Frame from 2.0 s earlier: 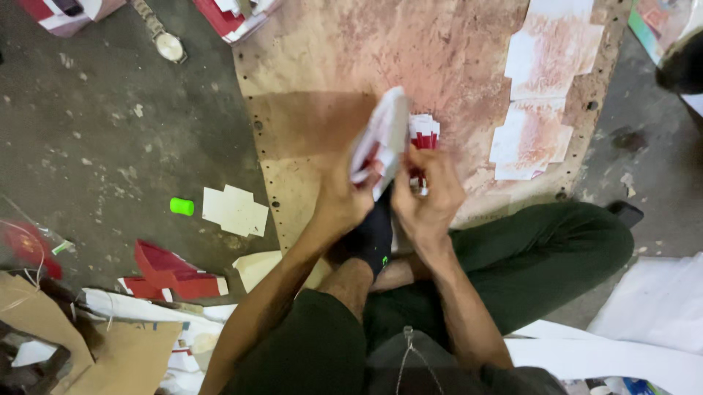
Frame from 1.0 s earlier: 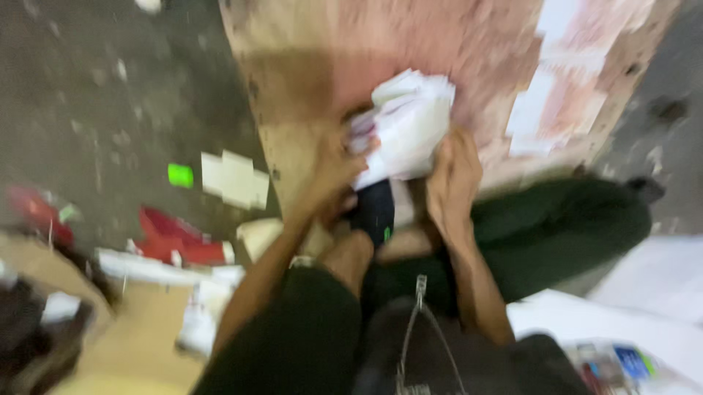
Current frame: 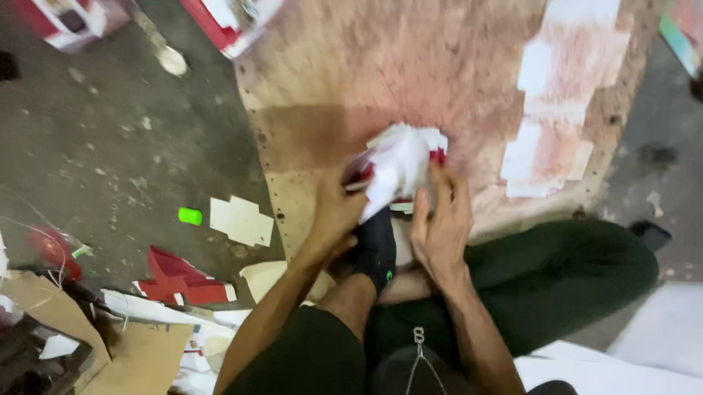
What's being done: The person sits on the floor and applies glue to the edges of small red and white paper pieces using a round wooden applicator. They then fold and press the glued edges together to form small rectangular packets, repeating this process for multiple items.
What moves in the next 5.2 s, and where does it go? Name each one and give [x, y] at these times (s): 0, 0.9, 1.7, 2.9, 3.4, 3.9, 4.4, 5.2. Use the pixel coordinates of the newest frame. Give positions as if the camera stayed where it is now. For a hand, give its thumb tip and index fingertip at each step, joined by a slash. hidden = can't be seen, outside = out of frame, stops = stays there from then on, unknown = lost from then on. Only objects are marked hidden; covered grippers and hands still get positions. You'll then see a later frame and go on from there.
stack of red and white paper pieces: [391, 167] [389, 164] [360, 126] [368, 143] [368, 148] [385, 179] [378, 170] [353, 127]
left hand: [365, 163]/[353, 140] [362, 159]/[361, 138] [361, 181]/[349, 166] [354, 172]/[353, 157] [352, 180]/[347, 146] [373, 172]/[363, 152] [364, 165]/[350, 144] [355, 149]/[346, 133]
right hand: [416, 174]/[423, 151] [407, 171]/[417, 151] [402, 190]/[411, 174] [398, 199]/[412, 174] [415, 196]/[424, 184] [408, 193]/[418, 169] [402, 188]/[416, 164] [396, 201]/[409, 180]

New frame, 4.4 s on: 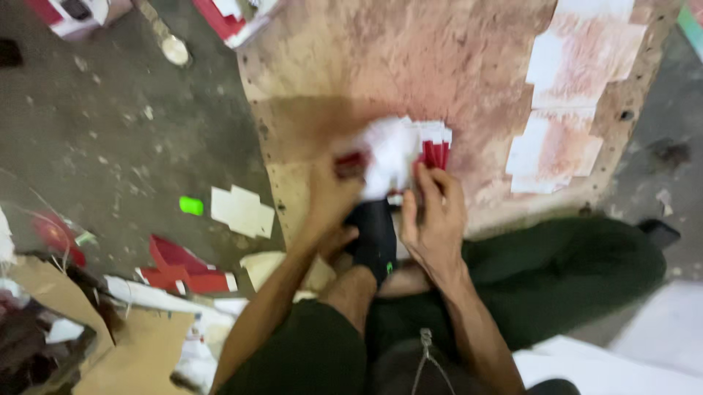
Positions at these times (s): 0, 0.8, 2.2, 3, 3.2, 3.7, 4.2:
stack of red and white paper pieces: [382, 156] [357, 110] [376, 143] [366, 122] [378, 146] [377, 149] [383, 159]
left hand: [368, 150]/[354, 127] [359, 133]/[350, 117] [371, 138]/[362, 120] [364, 138]/[356, 120] [370, 147]/[361, 125] [373, 149]/[366, 129] [375, 151]/[361, 133]
right hand: [406, 174]/[422, 150] [400, 188]/[414, 166] [402, 175]/[421, 143] [405, 201]/[416, 173] [405, 189]/[419, 158] stops

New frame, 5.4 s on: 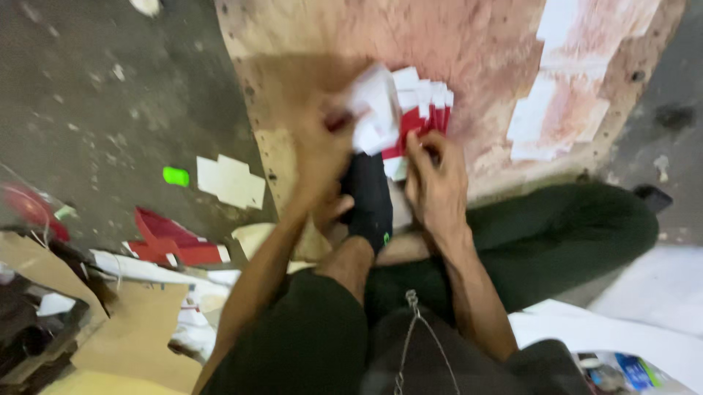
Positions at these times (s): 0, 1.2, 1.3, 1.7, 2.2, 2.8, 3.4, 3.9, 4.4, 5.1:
stack of red and white paper pieces: [369, 112] [365, 137] [359, 114] [397, 147] [401, 128] [398, 124] [411, 132] [387, 76] [405, 128] [412, 122]
left hand: [365, 127]/[355, 114] [338, 136]/[329, 133] [346, 127]/[338, 125] [375, 133]/[362, 128] [396, 147]/[379, 118] [402, 167]/[402, 130] [401, 163]/[428, 74] [361, 90]/[357, 64] [394, 130]/[399, 124] [424, 157]/[411, 82]
right hand: [407, 168]/[407, 148] [401, 177]/[402, 154] [410, 178]/[422, 155] [419, 161]/[421, 145] [416, 165]/[416, 153] [407, 91]/[410, 86] [417, 160]/[433, 125] [429, 120]/[457, 64] [420, 126]/[432, 103] [487, 159]/[459, 73]

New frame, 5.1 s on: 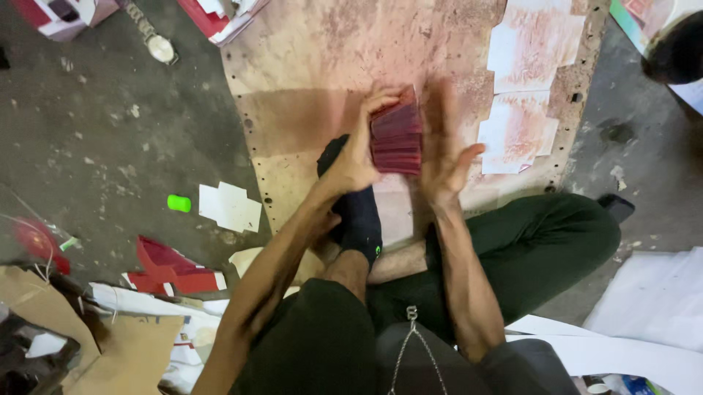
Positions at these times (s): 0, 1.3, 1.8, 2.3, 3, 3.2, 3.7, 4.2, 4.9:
stack of red and white paper pieces: [397, 134] [388, 123] [364, 130] [381, 150] [388, 139] [383, 162] [388, 142] [387, 135] [404, 139]
left hand: [410, 167]/[392, 97] [374, 156]/[372, 113] [387, 163]/[337, 94] [363, 142]/[360, 116] [368, 137]/[368, 122] [368, 135]/[368, 125] [378, 145]/[376, 127] [373, 150]/[378, 117] [381, 139]/[389, 118]
right hand: [463, 158]/[434, 90] [407, 124]/[448, 77] [427, 151]/[446, 80] [372, 181]/[380, 145] [393, 156]/[417, 113] [384, 160]/[417, 114] [392, 153]/[403, 121] [390, 163]/[441, 103] [399, 129]/[401, 112]

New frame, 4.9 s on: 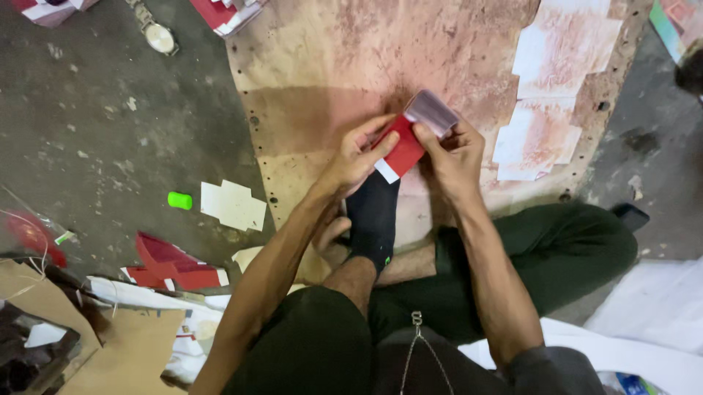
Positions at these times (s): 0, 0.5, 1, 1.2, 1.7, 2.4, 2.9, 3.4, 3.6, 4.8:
stack of red and white paper pieces: [413, 134] [415, 128] [405, 105] [410, 69] [412, 49] [445, 70] [452, 60] [452, 70] [447, 83] [452, 64]
round wooden applicator with dark base: [691, 72] [691, 72] [691, 72] [691, 72] [691, 72] [691, 72] [691, 72] [691, 72] [691, 72] [702, 90]
left hand: [389, 132]/[397, 109] [395, 125]/[403, 109] [382, 108]/[382, 75] [365, 100]/[375, 58] [366, 84]/[378, 44] [414, 69]/[403, 41] [405, 102]/[435, 62] [408, 91]/[435, 63] [412, 92]/[436, 66] [415, 99]/[427, 44]
right hand: [409, 125]/[412, 105] [411, 118]/[421, 88] [456, 81]/[470, 77] [395, 102]/[410, 50] [458, 68]/[506, 20] [404, 94]/[475, 48] [460, 75]/[566, 43] [453, 73]/[560, 46] [433, 91]/[544, 50] [653, 82]/outside

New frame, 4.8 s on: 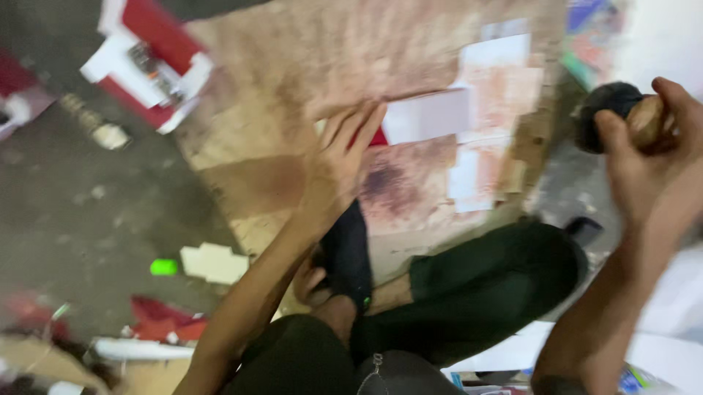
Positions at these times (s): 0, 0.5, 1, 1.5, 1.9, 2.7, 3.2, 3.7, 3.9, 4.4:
stack of red and white paper pieces: [402, 121] [391, 131] [402, 125] [405, 122] [392, 134] [399, 127] [402, 133] [394, 126] [401, 127] [403, 132]
round wooden applicator with dark base: [624, 120] [426, 137] [547, 119] [502, 164] [418, 105] [432, 149] [425, 157] [468, 159] [397, 133] [469, 136]
left hand: [376, 153]/[375, 109] [387, 158]/[360, 102] [385, 154]/[368, 106] [387, 150]/[365, 99] [386, 163]/[365, 110] [371, 155]/[346, 102] [383, 157]/[366, 107] [379, 155]/[361, 108] [376, 161]/[362, 115] [381, 162]/[363, 116]
right hand: [583, 115]/[622, 83] [434, 138]/[463, 104] [522, 134]/[571, 113] [469, 163]/[506, 128] [404, 135]/[436, 106] [401, 152]/[431, 114] [412, 136]/[443, 106] [450, 156]/[472, 124] [395, 160]/[425, 129] [451, 137]/[483, 118]

